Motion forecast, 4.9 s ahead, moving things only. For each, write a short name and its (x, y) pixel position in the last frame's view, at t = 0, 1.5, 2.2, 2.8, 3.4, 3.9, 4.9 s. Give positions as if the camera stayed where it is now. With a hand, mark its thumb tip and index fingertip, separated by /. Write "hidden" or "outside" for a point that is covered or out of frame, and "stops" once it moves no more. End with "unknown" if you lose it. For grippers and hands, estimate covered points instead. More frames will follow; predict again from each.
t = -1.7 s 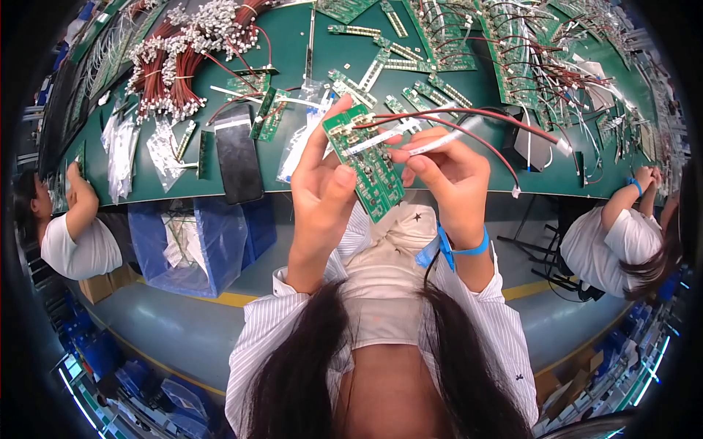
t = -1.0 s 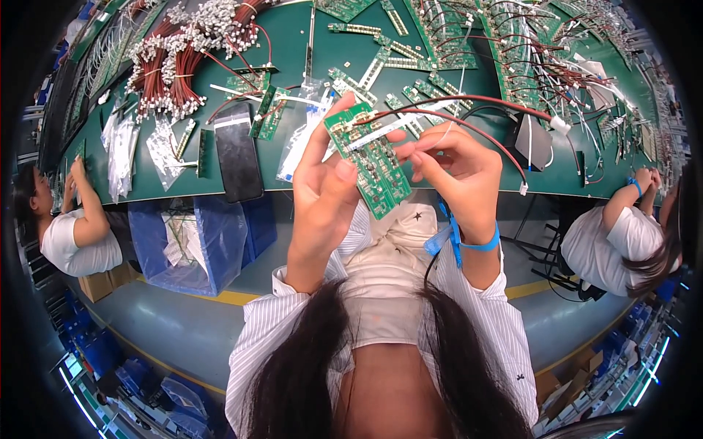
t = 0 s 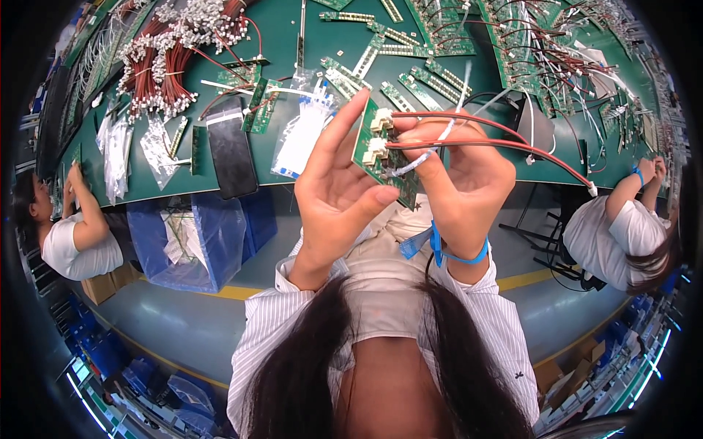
green circuit board with red wire and ribbon cable: (379, 167) (387, 191) (377, 195) (388, 215) (398, 247) (411, 240) (382, 222)
green circuit board with red wire: (388, 140) (388, 151) (383, 152) (393, 172) (398, 202) (411, 190) (391, 171)
white flat ribbon cable: (455, 116) (466, 132) (485, 138) (498, 150) (496, 172) (498, 169) (520, 168)
left hand: (400, 195)/(344, 91) (402, 208)/(386, 133) (403, 234)/(358, 135) (415, 243)/(371, 148) (411, 234)/(403, 163) (409, 226)/(408, 170) (407, 210)/(409, 184)
right hand: (413, 150)/(408, 136) (408, 169)/(414, 159) (407, 183)/(424, 163) (413, 192)/(425, 173) (407, 212)/(420, 200) (415, 213)/(426, 201) (425, 201)/(440, 182)

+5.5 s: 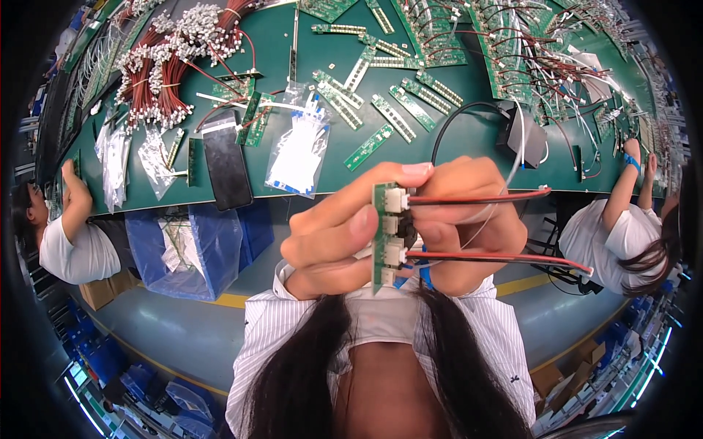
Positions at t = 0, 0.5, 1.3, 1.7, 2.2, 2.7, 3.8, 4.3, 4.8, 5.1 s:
green circuit board with red wire and ribbon cable: (388, 256) (395, 267) (396, 271) (404, 268) (397, 264) (385, 235) (323, 172) (312, 149) (313, 142) (334, 151)
green circuit board with red wire: (390, 207) (394, 219) (395, 223) (402, 219) (399, 213) (387, 190) (342, 154) (337, 143) (339, 134) (362, 143)
white flat ribbon cable: (504, 189) (510, 191) (510, 185) (511, 189) (507, 193) (505, 171) (475, 124) (403, 118) (406, 163) (396, 129)
left hand: (387, 225)/(393, 212) (392, 247)/(372, 240) (401, 256)/(385, 237) (407, 255)/(395, 226) (409, 256)/(398, 212) (413, 258)/(374, 191) (315, 165)/(304, 112) (351, 140)/(343, 100) (374, 141)/(351, 96) (397, 160)/(373, 120)
right hand: (394, 226)/(416, 207) (389, 235)/(427, 233) (406, 245)/(432, 237) (403, 239)/(433, 237) (395, 240)/(423, 226) (406, 214)/(413, 190) (437, 153)/(437, 146) (405, 184)/(400, 175) (421, 179)/(419, 167) (422, 149)/(424, 134)

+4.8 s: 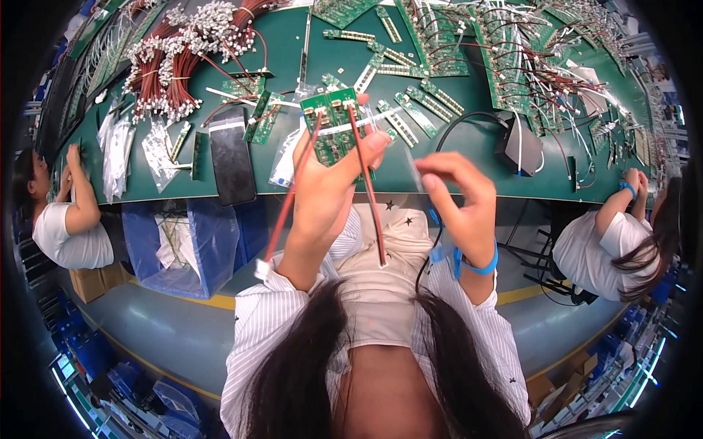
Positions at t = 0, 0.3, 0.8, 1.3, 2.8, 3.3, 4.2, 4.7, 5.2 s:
green circuit board with red wire and ribbon cable: (325, 138) (344, 149) (357, 166) (358, 158) (358, 157) (355, 161) (369, 173) (380, 209) (390, 222)
green circuit board with red wire: (350, 133) (370, 143) (384, 171) (384, 161) (385, 154) (381, 152) (388, 151) (399, 181) (407, 192)
white flat ribbon cable: (411, 165) (405, 130) (412, 157) (515, 199) (470, 162) (478, 159) (478, 148) (492, 201) (498, 201)
left hand: (384, 140)/(363, 98) (404, 160)/(381, 122) (407, 186)/(399, 148) (379, 148)/(385, 113) (409, 161)/(388, 114) (402, 159)/(373, 111) (376, 189)/(349, 122) (398, 249)/(382, 150) (411, 272)/(401, 165)
right hand: (424, 180)/(423, 168) (427, 150)/(431, 135) (425, 185)/(414, 166) (466, 149)/(475, 132) (419, 175)/(426, 153) (413, 165)/(422, 157) (400, 169)/(413, 159) (393, 206)/(414, 191) (398, 210)/(422, 192)

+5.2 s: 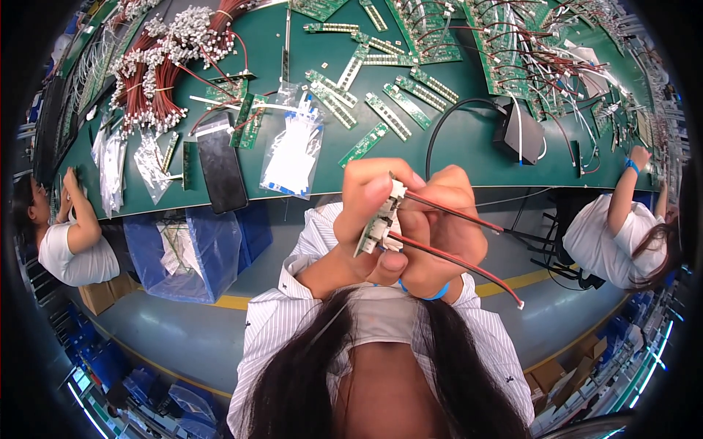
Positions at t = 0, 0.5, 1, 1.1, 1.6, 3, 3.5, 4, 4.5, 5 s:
green circuit board with red wire and ribbon cable: (373, 233) (371, 235) (377, 241) (385, 247) (372, 227) (308, 172) (339, 155) (332, 166) (336, 176) (244, 125)
green circuit board with red wire: (391, 199) (387, 200) (386, 200) (390, 203) (385, 190) (332, 171) (366, 147) (360, 156) (364, 167) (380, 105)
white flat ribbon cable: (494, 203) (495, 210) (489, 192) (493, 190) (494, 176) (373, 207) (407, 196) (405, 172) (403, 149) (401, 126)
left hand: (398, 287)/(379, 173) (395, 283)/(379, 166) (406, 282)/(396, 186) (405, 283)/(402, 193) (415, 262)/(377, 163) (319, 168)/(333, 149) (340, 174)/(338, 154) (327, 173)/(327, 154) (326, 175)/(325, 153) (266, 141)/(257, 134)
right hand: (385, 216)/(409, 196) (383, 222)/(407, 201) (382, 229)/(398, 206) (386, 229)/(401, 208) (388, 213)/(405, 188) (345, 190)/(337, 174) (357, 170)/(355, 154) (354, 169)/(356, 147) (354, 172)/(353, 152) (372, 131)/(373, 115)

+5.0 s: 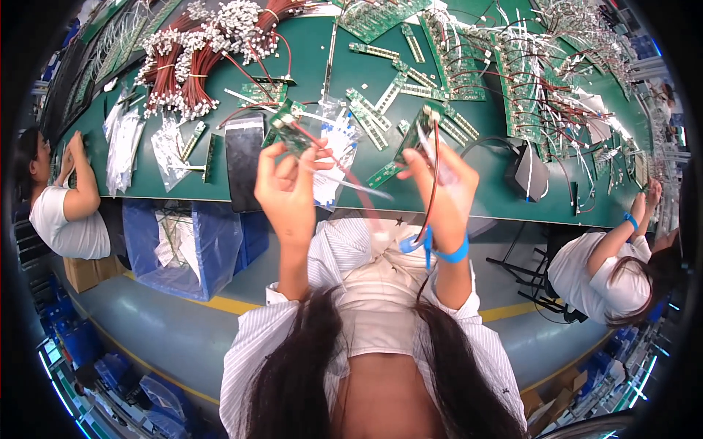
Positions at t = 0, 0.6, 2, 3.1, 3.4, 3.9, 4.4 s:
green circuit board with red wire and ribbon cable: (290, 130) (252, 10) (327, 47) stops
green circuit board with red wire: (417, 134) (362, 62) stops
white flat ribbon cable: (434, 156) hidden (378, 38) stops
green circuit board with red wire: hidden hidden hidden (422, 55) (354, 131) (285, 176) (320, 172)
left hand: (308, 149)/(297, 140) (257, 18)/(250, 11) (325, 68)/(314, 77) (349, 120)/(348, 103) (338, 143)/(329, 109) (264, 177)/(272, 154) (303, 172)/(310, 150)
right hand: (408, 156)/(409, 142) (365, 69)/(370, 61) (378, 69)/(379, 71) (427, 52)/(416, 53) (378, 135)/(361, 114) (371, 117)/(364, 109) (355, 116)/(355, 110)

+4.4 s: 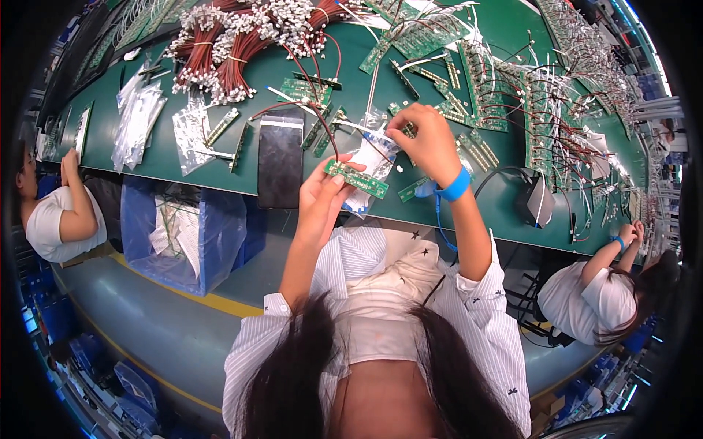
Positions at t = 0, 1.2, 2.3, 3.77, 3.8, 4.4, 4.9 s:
green circuit board with red wire: (357, 179) (354, 178) (447, 214) (450, 210) (450, 210) (457, 216) (467, 210)
white flat ribbon cable: hidden (434, 112) (509, 181) (525, 181) (526, 180) (536, 215) (537, 189)
left hand: (342, 176)/(348, 156) (340, 173)/(348, 155) (439, 218)/(449, 188) (449, 224)/(458, 186) (449, 223)/(457, 185) (453, 223)/(471, 183) (464, 224)/(475, 182)
right hand: (395, 130)/(396, 124) (457, 122)/(458, 117) (463, 198)/(469, 184) (469, 218)/(473, 214) (468, 218)/(472, 214) (470, 224)/(475, 215) (478, 222)/(484, 216)

